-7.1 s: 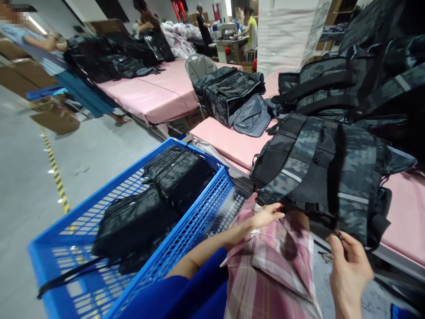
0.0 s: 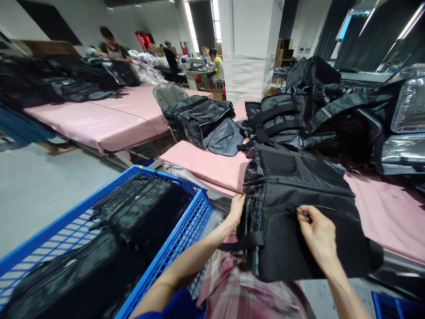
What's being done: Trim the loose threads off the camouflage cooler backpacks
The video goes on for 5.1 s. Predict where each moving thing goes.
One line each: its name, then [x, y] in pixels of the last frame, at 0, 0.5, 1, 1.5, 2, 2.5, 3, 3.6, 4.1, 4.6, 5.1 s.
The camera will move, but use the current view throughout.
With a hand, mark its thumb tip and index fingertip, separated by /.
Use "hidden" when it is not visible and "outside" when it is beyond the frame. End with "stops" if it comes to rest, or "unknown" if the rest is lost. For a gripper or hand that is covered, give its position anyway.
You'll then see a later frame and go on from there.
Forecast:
camouflage cooler backpack: [302, 213] [292, 216] [261, 204] [266, 206] [271, 202] [286, 211] [280, 214] [281, 205] [271, 198] [273, 195] [274, 195]
small black thread snips: [306, 215] [359, 231] [397, 212] [323, 149] [344, 156] hidden hidden [341, 170] [301, 161] [298, 162] [297, 161]
right hand: [299, 212]/[295, 213] [349, 228]/[347, 229] [379, 200]/[373, 201] [318, 149]/[314, 141] [336, 153]/[331, 148] [324, 142]/[319, 140] [324, 143]/[319, 142] [329, 169]/[327, 161] [308, 164]/[306, 158] [303, 166]/[301, 161] [305, 164]/[302, 162]

